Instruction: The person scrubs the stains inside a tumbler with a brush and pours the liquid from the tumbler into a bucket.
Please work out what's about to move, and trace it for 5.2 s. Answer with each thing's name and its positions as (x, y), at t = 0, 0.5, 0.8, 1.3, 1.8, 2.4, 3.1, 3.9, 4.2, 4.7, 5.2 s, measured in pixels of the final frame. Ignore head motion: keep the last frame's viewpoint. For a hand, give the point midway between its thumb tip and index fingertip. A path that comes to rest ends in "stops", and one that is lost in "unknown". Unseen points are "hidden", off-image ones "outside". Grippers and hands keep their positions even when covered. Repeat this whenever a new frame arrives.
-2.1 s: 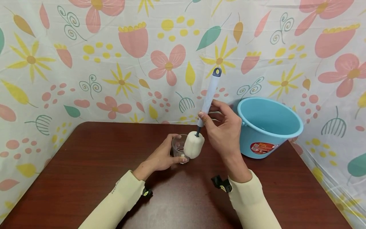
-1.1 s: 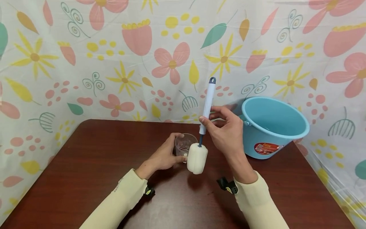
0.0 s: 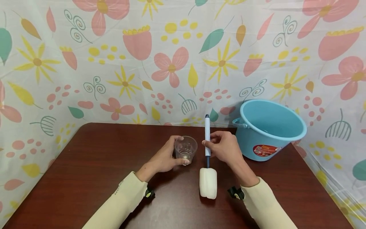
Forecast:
sponge brush with pale blue handle: (208, 155) (208, 159) (208, 161) (207, 161) (207, 162) stops
right hand: (211, 141) (211, 147) (211, 149) (210, 150) (211, 151) (211, 152) (212, 153) (219, 144) (224, 138) (237, 130) (263, 123)

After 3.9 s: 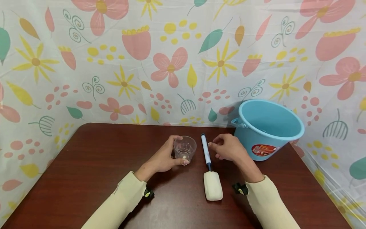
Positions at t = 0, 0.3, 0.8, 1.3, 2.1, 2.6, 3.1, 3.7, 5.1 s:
right hand: (218, 144) (223, 138) (236, 130) (262, 123) (300, 118) (316, 121) (311, 125) stops

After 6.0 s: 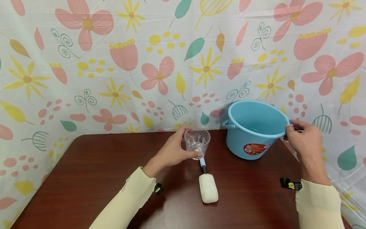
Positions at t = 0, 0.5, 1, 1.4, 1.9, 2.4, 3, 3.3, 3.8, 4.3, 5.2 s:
clear glass tumbler: (197, 142) (206, 138) (212, 133) (217, 126) (221, 121) (225, 118) (226, 116) (227, 115) (229, 114) (231, 113) (234, 112)
left hand: (203, 142) (212, 137) (218, 131) (222, 125) (228, 120) (232, 117) (233, 115) (234, 114) (235, 113) (236, 112) (238, 112)

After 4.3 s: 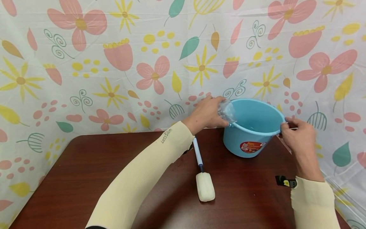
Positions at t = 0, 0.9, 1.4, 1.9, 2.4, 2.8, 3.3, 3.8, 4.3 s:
clear glass tumbler: (226, 112) (230, 111) (231, 111) (231, 110) (233, 110) (234, 110) (236, 110) stops

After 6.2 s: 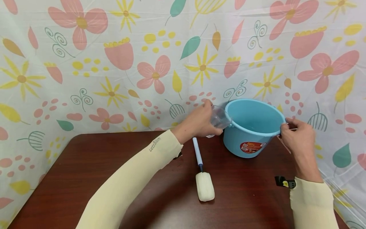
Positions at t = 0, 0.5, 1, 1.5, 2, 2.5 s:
clear glass tumbler: (220, 118) (210, 127) (194, 136) (183, 144) (177, 149) (176, 152)
left hand: (222, 117) (214, 126) (199, 135) (189, 143) (183, 149) (181, 152)

